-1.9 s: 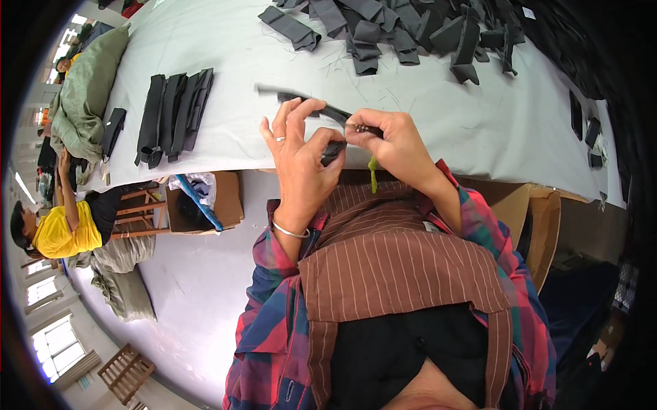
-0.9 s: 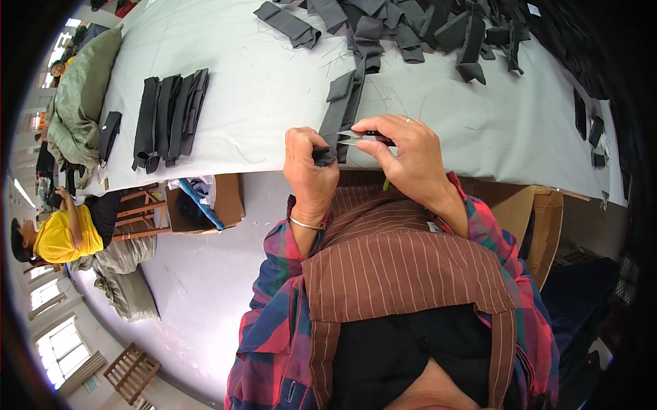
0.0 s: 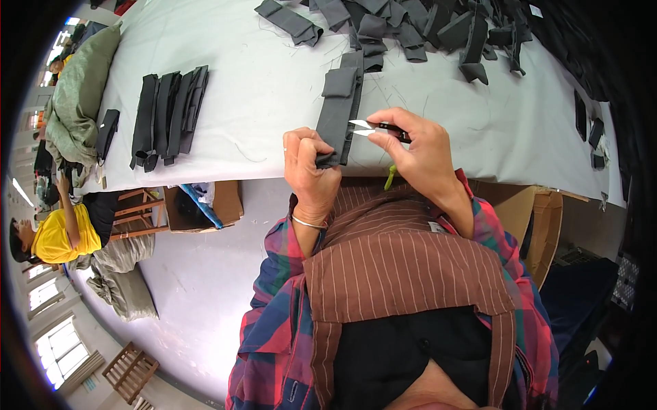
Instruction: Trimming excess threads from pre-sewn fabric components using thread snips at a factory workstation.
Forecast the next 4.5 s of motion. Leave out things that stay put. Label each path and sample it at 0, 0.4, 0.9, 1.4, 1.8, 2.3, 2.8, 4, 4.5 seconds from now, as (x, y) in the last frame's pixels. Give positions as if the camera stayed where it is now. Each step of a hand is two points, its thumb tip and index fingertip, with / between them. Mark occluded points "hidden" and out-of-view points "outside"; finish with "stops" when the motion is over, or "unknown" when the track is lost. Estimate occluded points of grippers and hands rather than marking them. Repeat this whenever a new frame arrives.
dark grey sewn fabric strip: (339, 111) (341, 111) (341, 112) (342, 115) (351, 115) (361, 119) (355, 115) (358, 123) (361, 123)
black thread snips with neon yellow cord: (380, 130) (369, 144) (378, 139) (373, 142) (381, 135) (374, 146) (380, 142) (379, 136) (379, 135)
left hand: (327, 156)/(324, 150) (331, 152)/(325, 151) (331, 154)/(325, 153) (333, 155)/(328, 153) (331, 158)/(328, 157) (338, 156)/(333, 158) (334, 150)/(320, 151) (344, 141)/(341, 138) (348, 141)/(344, 139)
right hand: (376, 137)/(376, 122) (364, 150)/(368, 138) (373, 144)/(379, 134) (367, 147)/(374, 138) (377, 140)/(382, 130) (366, 151)/(365, 142) (375, 146)/(375, 138) (376, 138)/(378, 131) (374, 136)/(377, 130)

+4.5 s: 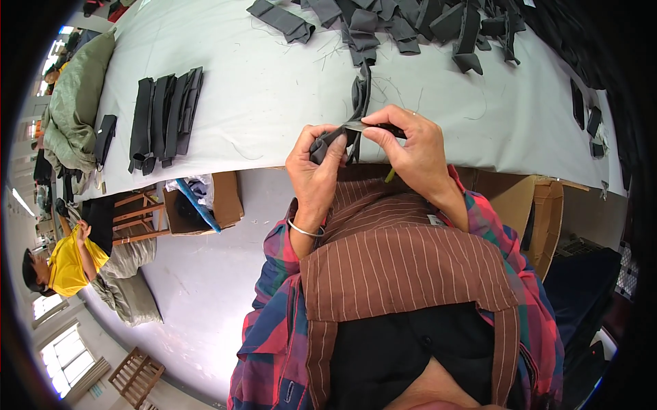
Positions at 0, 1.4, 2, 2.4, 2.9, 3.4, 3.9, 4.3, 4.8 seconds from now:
dark grey sewn fabric strip: (355, 117) (284, 131) (320, 130) (320, 113) (318, 120) (337, 119) (374, 138) (359, 162) (359, 174)
black thread snips with neon yellow cord: (374, 128) (394, 98) (362, 170) (363, 135) (382, 137) (366, 163) (398, 99) (410, 111) (412, 117)
left hand: (343, 136)/(339, 133) (291, 141)/(300, 133) (316, 138)/(339, 122) (342, 149)/(348, 137) (337, 140)/(340, 132) (346, 140)/(335, 121) (373, 130)/(375, 114) (356, 115)/(371, 112) (361, 123)/(375, 123)
right hand: (368, 129)/(372, 123) (383, 104)/(383, 87) (373, 171)/(348, 155) (350, 145)/(352, 141) (375, 146)/(375, 131) (366, 160)/(367, 154) (379, 112)/(377, 116) (405, 124)/(405, 104) (412, 121)/(411, 105)

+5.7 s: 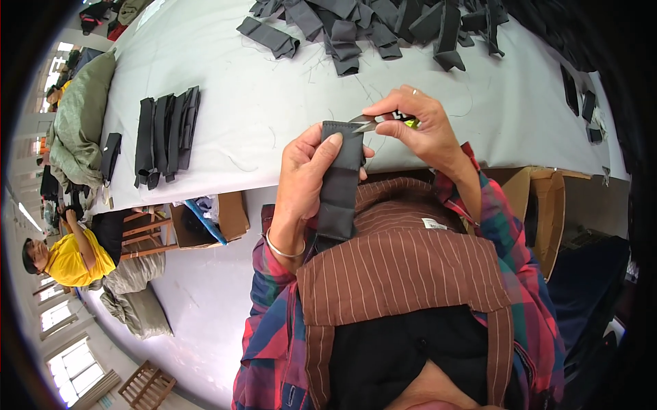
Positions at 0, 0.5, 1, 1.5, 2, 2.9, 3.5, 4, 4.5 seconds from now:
dark grey sewn fabric strip: (340, 179) (337, 177) (336, 179) (338, 180) (342, 167) (334, 128) (325, 124) (325, 131) (308, 115)
black thread snips with neon yellow cord: (380, 121) (376, 121) (371, 124) (368, 118) (373, 96) (388, 132) (379, 148) (382, 136) (385, 122)
left hand: (337, 134)/(354, 135) (329, 129)/(345, 128) (328, 130)/(343, 130) (327, 133)/(343, 129) (316, 129)/(353, 128) (314, 143)/(308, 86) (305, 113)/(309, 110) (303, 125)/(308, 117) (314, 129)/(303, 104)
right hand: (377, 131)/(371, 116) (375, 129)/(376, 116) (369, 129)/(372, 120) (364, 125)/(368, 115) (356, 97)/(358, 102) (372, 147)/(370, 140) (386, 144)/(381, 139) (386, 138)/(382, 131) (378, 131)/(383, 115)

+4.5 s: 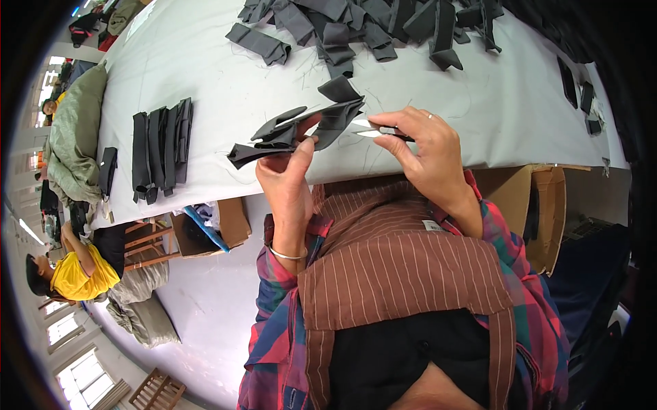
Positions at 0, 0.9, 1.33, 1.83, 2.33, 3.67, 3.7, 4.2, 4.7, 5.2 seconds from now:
dark grey sewn fabric strip: (303, 126) (307, 129) (312, 129) (314, 127) (310, 127) (345, 161) (345, 161) (348, 170) (349, 177) (341, 178)
black thread snips with neon yellow cord: (382, 130) (365, 129) (352, 127) (352, 126) (358, 131) (367, 125) (367, 125) (363, 134) (369, 129) (359, 113)
left hand: (310, 141)/(297, 115) (326, 149)/(309, 123) (338, 152)/(314, 128) (338, 151)/(318, 127) (327, 136)/(313, 115) (333, 147)/(320, 123) (333, 147)/(320, 123) (340, 153)/(323, 127) (344, 154)/(329, 126) (335, 153)/(330, 129)
right hand: (375, 139)/(379, 123) (366, 135)/(364, 123) (354, 132)/(355, 128) (357, 131)/(361, 129) (366, 132)/(364, 128) (374, 132)/(370, 121) (373, 132)/(371, 121) (372, 135)/(366, 124) (370, 134)/(367, 126) (365, 118)/(360, 107)

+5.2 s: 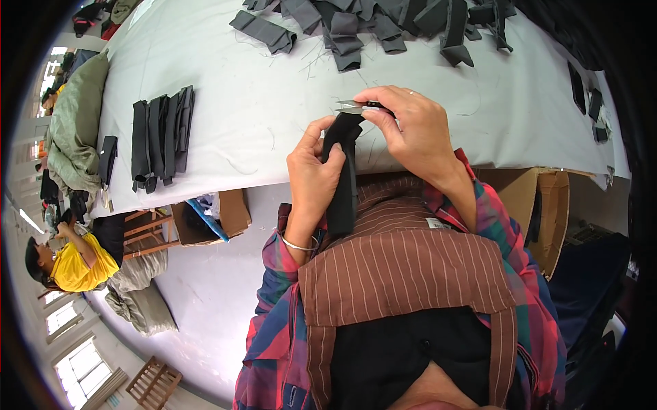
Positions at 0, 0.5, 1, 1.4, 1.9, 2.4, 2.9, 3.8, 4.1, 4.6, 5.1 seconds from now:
dark grey sewn fabric strip: (344, 172) (340, 185) (343, 187) (344, 185) (349, 181) (354, 182) (351, 184) (341, 196) (343, 198) (345, 200) (333, 199)
black thread snips with neon yellow cord: (365, 107) (379, 132) (371, 149) (365, 135) (359, 117) (377, 90) (361, 124) (361, 182) (355, 182) (353, 183) (374, 176)
left hand: (338, 146)/(334, 121) (333, 170)/(336, 169) (303, 156)/(346, 146) (334, 169)/(339, 138) (342, 170)/(340, 129) (349, 169)/(346, 129) (347, 166)/(340, 131) (343, 195)/(336, 159) (345, 198)/(338, 161) (346, 198)/(342, 161) (330, 199)/(332, 160)
right hand: (371, 111)/(366, 100) (385, 136)/(377, 122) (370, 158)/(368, 139) (365, 140)/(363, 124) (364, 122)/(358, 110) (369, 103)/(369, 91) (363, 128)/(361, 120) (363, 186)/(360, 175) (360, 185)/(356, 175) (358, 186)/(354, 177) (381, 180)/(375, 170)

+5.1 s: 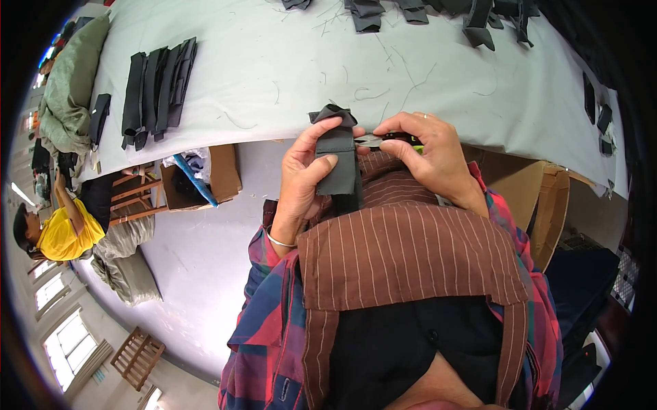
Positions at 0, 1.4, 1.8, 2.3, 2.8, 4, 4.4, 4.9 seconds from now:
dark grey sewn fabric strip: (338, 160) (335, 161) (332, 154) (370, 129) (383, 113) (370, 125) (366, 131) (366, 130)
black thread snips with neon yellow cord: (384, 140) (374, 147) (394, 114) (395, 73) (408, 57) (408, 101) (419, 103) (410, 105)
left hand: (335, 159)/(341, 118) (331, 159)/(339, 124) (325, 152)/(334, 114) (373, 142)/(348, 82) (383, 116)/(387, 108) (360, 104)/(367, 119) (356, 110)/(362, 129) (355, 110)/(363, 127)
right hand: (391, 145)/(386, 134) (380, 149)/(380, 142) (379, 131)/(379, 105) (380, 78)/(382, 77) (391, 64)/(401, 61) (409, 109)/(415, 95) (416, 112)/(417, 100) (408, 112)/(410, 98)

